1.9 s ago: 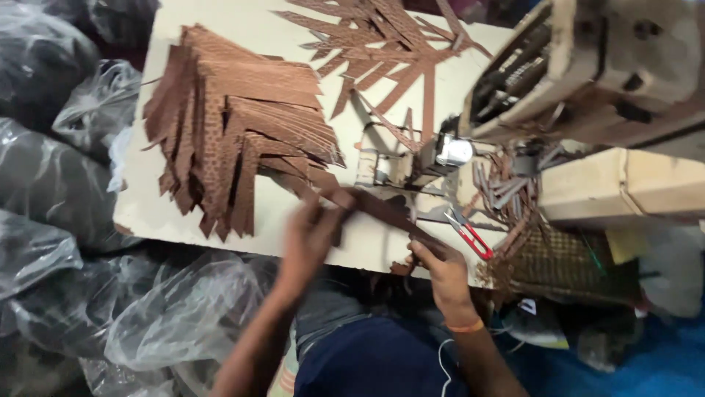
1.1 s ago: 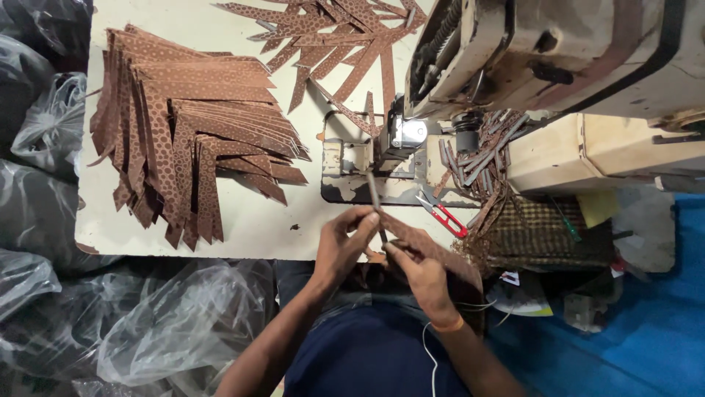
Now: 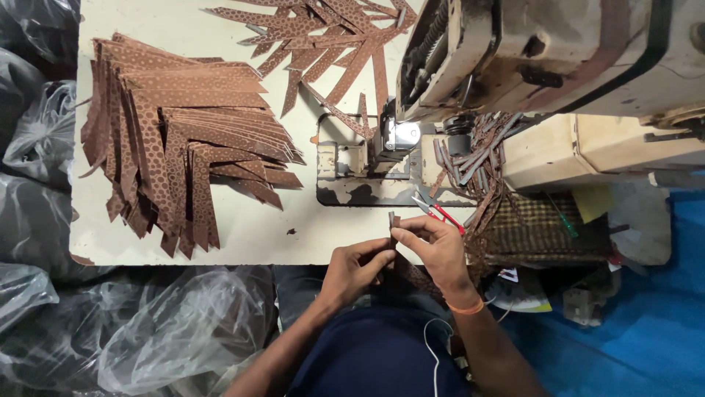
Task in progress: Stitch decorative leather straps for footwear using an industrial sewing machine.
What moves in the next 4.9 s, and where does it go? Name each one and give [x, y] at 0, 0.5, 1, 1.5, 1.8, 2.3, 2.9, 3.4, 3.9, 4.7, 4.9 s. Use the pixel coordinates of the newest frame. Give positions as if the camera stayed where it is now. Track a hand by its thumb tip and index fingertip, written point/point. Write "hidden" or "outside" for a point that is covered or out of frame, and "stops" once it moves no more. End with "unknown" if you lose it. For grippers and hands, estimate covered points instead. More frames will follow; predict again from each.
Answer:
red thread snips: [439, 212] [439, 212] [439, 212] [439, 212] [439, 212] [439, 212] [439, 212] [439, 212] [439, 212] [415, 230] [411, 233]
brown patterned V-shaped strap: [397, 254] [394, 253] [392, 249] [392, 206] [384, 166] [383, 154] [383, 144] [385, 137] [385, 134] [388, 140] [392, 135]
thin leather strip: [393, 229] [393, 225] [391, 219] [399, 178] [385, 145] [381, 134] [380, 143] [379, 151] [385, 160] [412, 122] [412, 122]
left hand: [390, 256]/[394, 245] [390, 256]/[381, 246] [386, 249]/[378, 238] [389, 207]/[375, 182] [386, 155]/[369, 139] [386, 154]/[370, 140] [379, 141]/[369, 129] [381, 139]/[374, 123] [379, 136]/[382, 116] [357, 151]/[348, 132] [353, 161]/[354, 142]
right hand: [398, 234]/[396, 225] [398, 221]/[410, 210] [396, 214]/[405, 206] [394, 226]/[403, 199] [389, 174]/[395, 146] [387, 163]/[390, 127] [382, 147]/[391, 126] [392, 146]/[400, 122] [401, 138]/[404, 121] [440, 223]/[446, 213] [421, 214]/[409, 226]

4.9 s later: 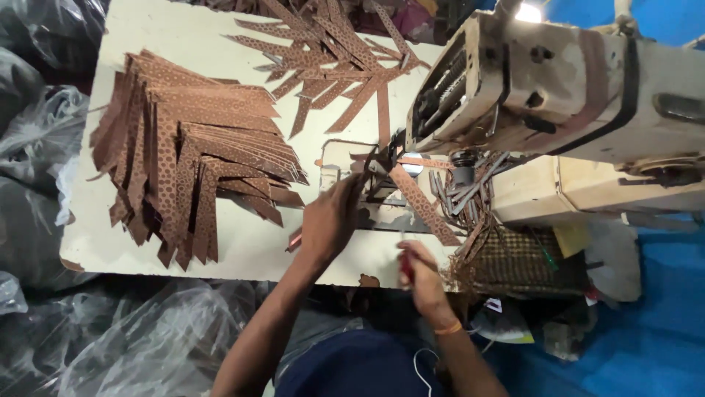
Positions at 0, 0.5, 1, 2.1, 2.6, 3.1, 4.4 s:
red thread snips: [407, 262] [379, 217] [385, 224] [393, 235] [393, 235] [393, 235] [383, 230]
brown patterned V-shaped strap: [394, 171] [394, 171] [394, 171] [379, 146] [388, 148] [375, 115] [361, 172]
brown patterned V-shaped strap: [369, 163] [367, 165] [324, 58] [343, 38] [343, 38] hidden hidden
thin leather strip: [419, 162] [419, 162] [419, 162] [386, 169] [394, 172] [374, 137] [359, 161]
left hand: [358, 193]/[360, 176] [341, 207]/[346, 193] [328, 112]/[327, 90] [383, 176]/[383, 157] [383, 157]/[382, 166] [366, 126]/[370, 138] [353, 246]/[360, 245]
right hand: [415, 245]/[403, 256] [388, 210]/[375, 221] [380, 228]/[385, 224] [529, 208]/[545, 184] unknown

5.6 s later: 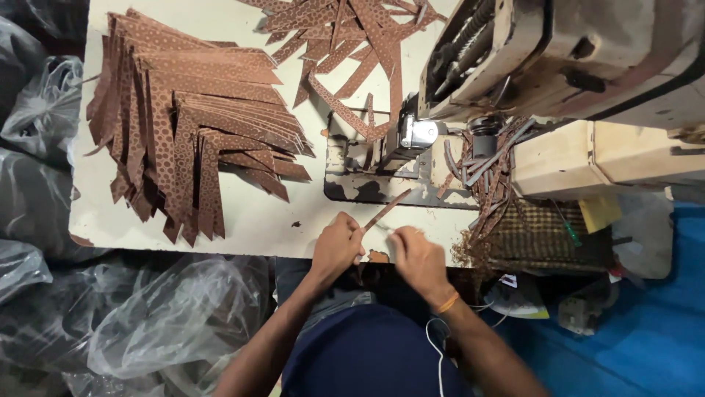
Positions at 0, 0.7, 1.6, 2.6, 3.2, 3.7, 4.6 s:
red thread snips: [390, 233] [404, 225] [444, 210] stops
brown patterned V-shaped strap: hidden [204, 132] [204, 132] [196, 116] [397, 227] [388, 220] [406, 255]
thin leather strip: [380, 215] [381, 215] [394, 230] [397, 223] [394, 217] [389, 229] [409, 235]
left hand: [362, 229]/[355, 229] [363, 230]/[357, 230] [217, 149]/[210, 146] [193, 125]/[183, 123] [390, 233]/[392, 223] [380, 220]/[383, 215] [404, 259]/[402, 251]
right hand: [395, 232]/[399, 232] [396, 231]/[402, 233] [390, 232]/[386, 227] [401, 229]/[396, 226] [399, 242]/[390, 232] [410, 265]/[402, 255] [412, 232]/[420, 224]

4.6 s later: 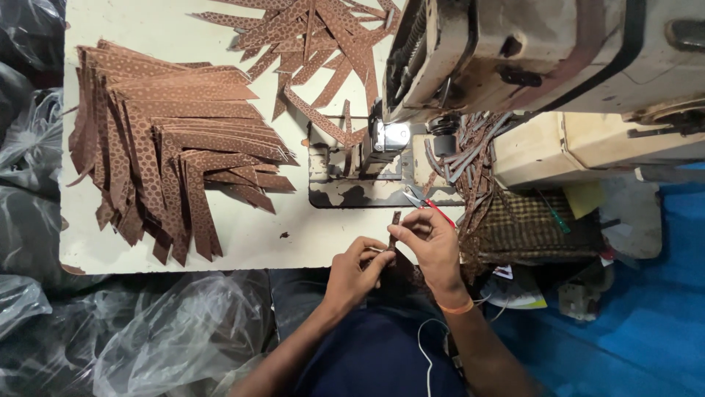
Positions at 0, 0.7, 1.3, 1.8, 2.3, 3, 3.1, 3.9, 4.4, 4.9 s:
red thread snips: [433, 207] [433, 207] [433, 207] [433, 207] [433, 207] [433, 207] [433, 207] [371, 212] [365, 194] [384, 204]
brown patterned V-shaped strap: [349, 141] [349, 141] [349, 141] [349, 141] [349, 141] [349, 141] [349, 141] [341, 133] [239, 119] [285, 8]
brown patterned V-shaped strap: [394, 254] [393, 254] [394, 187] [379, 147] [374, 143] [380, 146] [383, 141] [392, 136] [392, 136] [375, 140]
thin leather strip: [348, 130] [348, 130] [348, 130] [348, 130] hidden hidden hidden [343, 143] [250, 111] [317, 37]
thin leather strip: [393, 234] [391, 227] [395, 160] [379, 130] [373, 165] [377, 164] [391, 127] [411, 122] [411, 122] [380, 158]
left hand: [390, 258]/[389, 250] [386, 256]/[382, 250] [388, 185]/[375, 173] [374, 139]/[369, 131] [374, 143]/[360, 118] [378, 160]/[370, 130] [390, 162]/[374, 131] [313, 163]/[310, 156] [245, 127]/[240, 110] [380, 167]/[383, 145]
right hand: [394, 230]/[402, 222] [394, 218]/[404, 211] [391, 209]/[403, 179] [380, 150]/[386, 133] [383, 140]/[383, 127] [447, 168]/[455, 157] [449, 191]/[453, 174] [379, 191]/[363, 206] [375, 192]/[367, 200] [405, 187]/[409, 172]

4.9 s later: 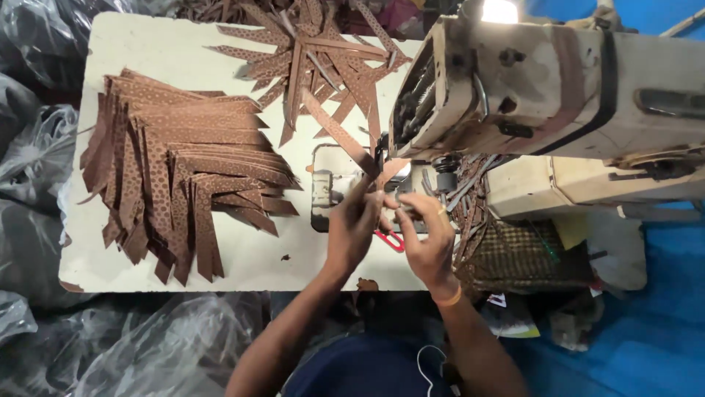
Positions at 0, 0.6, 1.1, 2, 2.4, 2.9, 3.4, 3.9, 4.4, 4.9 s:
red thread snips: [388, 237] [388, 237] [388, 237] [388, 237] [388, 237] [357, 239] [368, 260] [368, 264] [360, 268] [381, 252]
brown patterned V-shaped strap: [372, 171] [366, 150] [371, 143] [349, 168] stops
thin leather strip: [377, 187] [375, 178] [379, 177] [346, 153] stops
thin leather strip: hidden hidden hidden [448, 202] [399, 240] [336, 261] [354, 248] stops
left hand: [377, 196]/[379, 175] [372, 180]/[370, 158] [367, 147]/[370, 166] [381, 231]/[380, 227] [389, 263]/[394, 257] [346, 273]/[351, 259] [342, 270]/[349, 248] [337, 280]/[343, 256] stops
right hand: [401, 215]/[404, 201] [446, 222]/[445, 214] [546, 192]/[546, 193] [432, 209]/[438, 207] [404, 231]/[404, 225] [381, 236]/[385, 224] [386, 262]/[388, 259] [384, 266]/[388, 267] [380, 270]/[382, 270] [387, 264]/[388, 261]

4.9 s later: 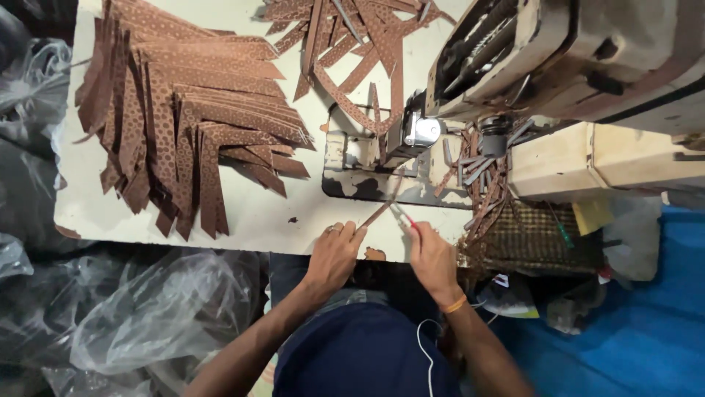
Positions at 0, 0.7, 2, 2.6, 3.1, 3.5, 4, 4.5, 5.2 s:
red thread snips: [410, 223] [433, 206] [438, 200] stops
brown patterned V-shaped strap: [206, 128] [206, 128] [394, 221] [388, 212] [415, 249] [412, 251] [415, 261] [410, 258] [408, 206]
thin leather strip: [377, 214] [356, 207] [394, 208] [386, 221] [412, 221] [414, 228] [415, 229] [410, 227] [419, 180]
left hand: [355, 245]/[362, 227] [354, 227]/[356, 223] [379, 223]/[379, 217] [380, 215]/[380, 209] [405, 250]/[410, 238] [406, 254]/[404, 247] [407, 258]/[402, 251] [404, 257]/[397, 248] [403, 208]/[391, 180]
right hand: [407, 236]/[407, 233] [424, 210]/[435, 197] [400, 229]/[390, 217] [394, 255]/[391, 243] [416, 230]/[413, 223] [416, 233]/[413, 224] [416, 225]/[429, 210] [413, 217]/[424, 202] [411, 226]/[417, 193]

